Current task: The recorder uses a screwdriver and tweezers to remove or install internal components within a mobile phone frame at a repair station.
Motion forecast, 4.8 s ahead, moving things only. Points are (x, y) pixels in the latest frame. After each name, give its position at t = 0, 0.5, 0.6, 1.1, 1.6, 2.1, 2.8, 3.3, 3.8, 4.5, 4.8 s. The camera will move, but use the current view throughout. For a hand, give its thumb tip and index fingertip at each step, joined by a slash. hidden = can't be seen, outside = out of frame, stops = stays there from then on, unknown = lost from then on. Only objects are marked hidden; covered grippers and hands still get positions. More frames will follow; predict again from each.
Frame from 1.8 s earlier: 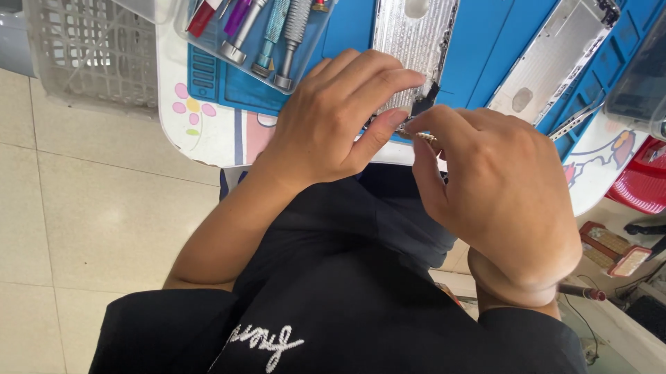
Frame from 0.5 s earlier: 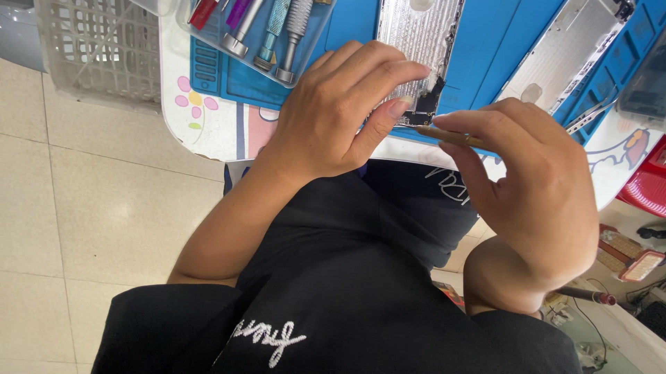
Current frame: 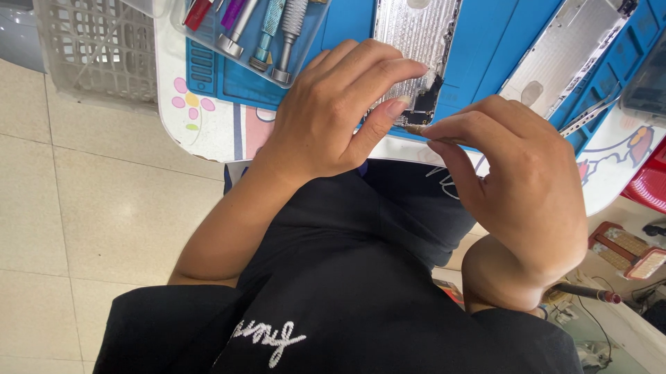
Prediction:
gold precision screwdriver with black band: (442, 137) (442, 138) (445, 138) (449, 137) (431, 134) (459, 127) (492, 119) (467, 123) stops
left hand: (403, 102)/(412, 75) (402, 103)/(412, 74) (402, 103)/(413, 74) (399, 102)/(412, 74) (400, 102)/(414, 75) (404, 102)/(415, 73) (402, 100)/(420, 72) (410, 97)/(423, 71) (412, 96)/(429, 66) (417, 94)/(427, 68) (418, 95)/(427, 68)
right hand: (433, 143)/(435, 131) (430, 145)/(433, 131) (435, 143)/(437, 131) (432, 139)/(442, 132) (420, 147)/(426, 124) (432, 144)/(414, 129) (483, 119)/(560, 87) (455, 126)/(518, 97) (456, 127)/(521, 95) (458, 130)/(514, 101) (457, 128)/(513, 101)

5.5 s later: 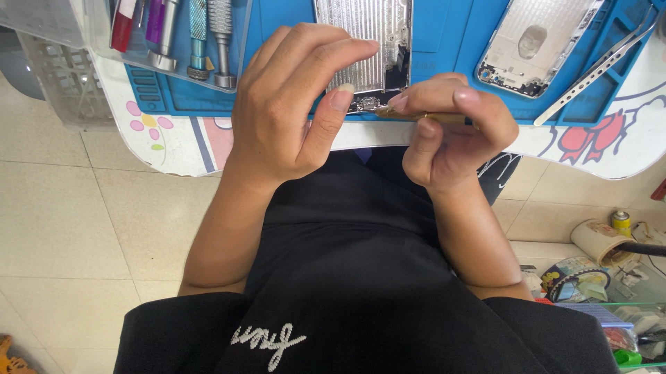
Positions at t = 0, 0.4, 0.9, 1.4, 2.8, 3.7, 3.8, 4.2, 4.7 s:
gold precision screwdriver with black band: (429, 116) (375, 122) (351, 130) (419, 134) (356, 124) (414, 121) (420, 121) (441, 120) (427, 109)
left hand: (353, 85)/(369, 49) (339, 96)/(355, 57) (339, 102)/(351, 64) (323, 103)/(350, 64) (330, 95)/(349, 63) (333, 95)/(349, 59) (332, 93)/(350, 61) (332, 92)/(353, 59) (333, 86)/(353, 52)
right hand: (422, 116)/(463, 93) (375, 127)/(402, 130) (377, 147)/(366, 138) (402, 133)/(403, 122) (359, 147)/(366, 113) (372, 132)/(345, 128) (376, 137)/(354, 133) (436, 107)/(441, 103) (409, 109)/(417, 97)

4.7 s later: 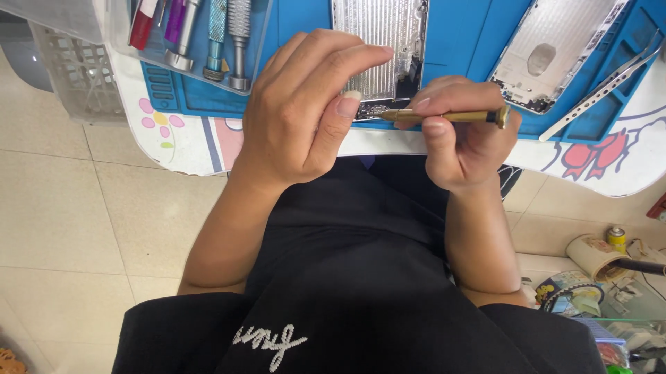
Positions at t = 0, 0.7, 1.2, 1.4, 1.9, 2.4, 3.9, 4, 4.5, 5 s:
gold precision screwdriver with black band: (445, 116) (435, 117) (434, 113) (435, 115) (437, 113) (438, 111) (489, 102) (491, 103) (504, 101) (495, 99)
left hand: (356, 91)/(376, 58) (349, 93)/(374, 56) (349, 95)/(374, 59) (354, 93)/(376, 58) (353, 94)/(375, 59) (353, 95)/(375, 59) (391, 115)/(388, 91) (392, 113)/(389, 92) (389, 108)/(385, 103) (387, 112)/(394, 106)
right hand: (427, 115)/(435, 104) (412, 117)/(421, 109) (414, 111)/(422, 102) (412, 114)/(420, 105) (416, 112)/(420, 102) (421, 111)/(422, 103) (492, 107)/(482, 88) (492, 108)/(481, 88) (506, 103)/(497, 86) (503, 96)/(492, 83)

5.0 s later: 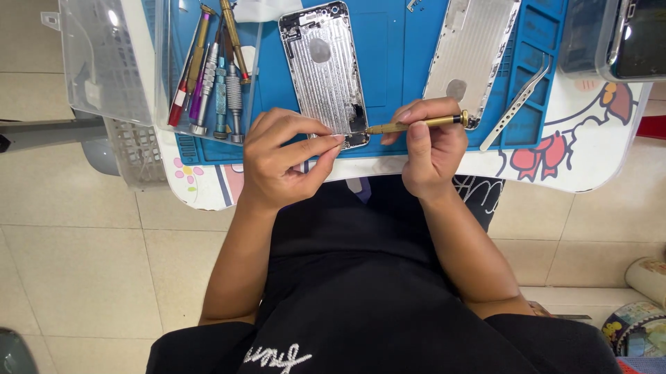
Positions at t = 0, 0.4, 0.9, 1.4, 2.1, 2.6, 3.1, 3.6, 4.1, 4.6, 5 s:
gold precision screwdriver with black band: (414, 125) (414, 123) (413, 123) (411, 124) (413, 121) (417, 125) (446, 134) (485, 139) (476, 134) (475, 133) (469, 133)
left hand: (339, 145)/(339, 139) (337, 148)/(337, 142) (338, 154)/(339, 153) (328, 154)/(334, 149) (318, 147)/(313, 150) (336, 142)/(332, 135) (341, 145)/(335, 141) (393, 73)/(384, 65) (406, 13)/(403, 5) (385, 20)/(388, 3) (356, 38)/(392, 19)
right hand: (417, 121)/(410, 115) (414, 120)/(408, 116) (411, 118)/(406, 116) (413, 118)/(406, 118) (413, 117)/(408, 115) (416, 120)/(411, 116) (448, 131)/(442, 126) (493, 137)/(486, 131) (478, 133)/(472, 129) (477, 130)/(468, 127) (471, 128)/(462, 127)

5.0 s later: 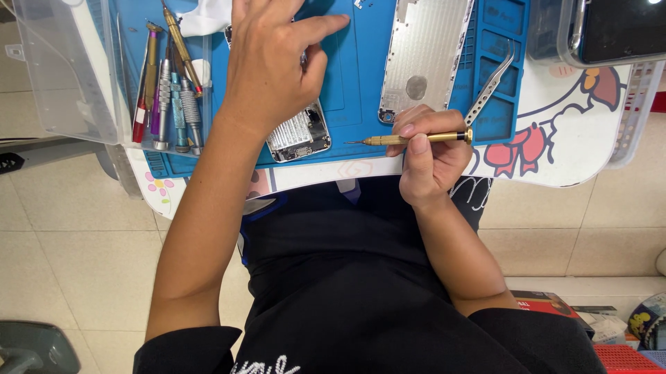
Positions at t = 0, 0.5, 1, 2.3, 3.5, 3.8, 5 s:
gold precision screwdriver with black band: (416, 138) (396, 141) (365, 155) (333, 161) (276, 167) (265, 173) (320, 151)
left hand: (301, 49)/(334, 27) (267, 98)/(293, 65) (256, 150)/(271, 126) (275, 147)/(284, 129) (268, 152)/(273, 129) (270, 153)/(272, 130) (296, 166)/(284, 153)
right hand: (416, 133)/(411, 132) (398, 141)/(391, 132) (366, 160)/(364, 146) (324, 164)/(331, 153) (277, 172)/(286, 166) (268, 182)/(260, 169) (307, 154)/(302, 140)

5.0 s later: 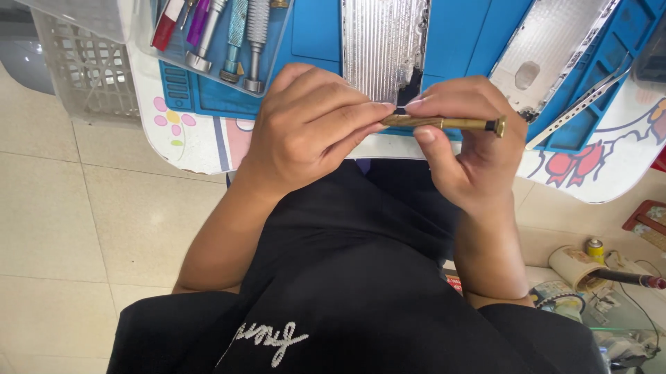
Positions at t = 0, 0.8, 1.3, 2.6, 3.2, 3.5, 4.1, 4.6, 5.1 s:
gold precision screwdriver with black band: (441, 123) (445, 134) (445, 134) (446, 133) (447, 134) (447, 133) (445, 132) (443, 138) (398, 126)
left hand: (387, 130)/(387, 111) (379, 116)/(389, 85) (379, 115)/(391, 85) (379, 116)/(391, 85) (379, 115)/(388, 85) (378, 116)/(388, 87) (380, 115)/(389, 87) (399, 135)/(402, 96) (389, 121)/(384, 98)
right hand: (412, 120)/(427, 102) (424, 128)/(429, 121) (424, 127)/(423, 121) (425, 127)/(430, 119) (423, 127)/(426, 119) (423, 127)/(424, 120) (421, 125)/(423, 119) (419, 131)/(429, 123) (537, 137)/(554, 112)

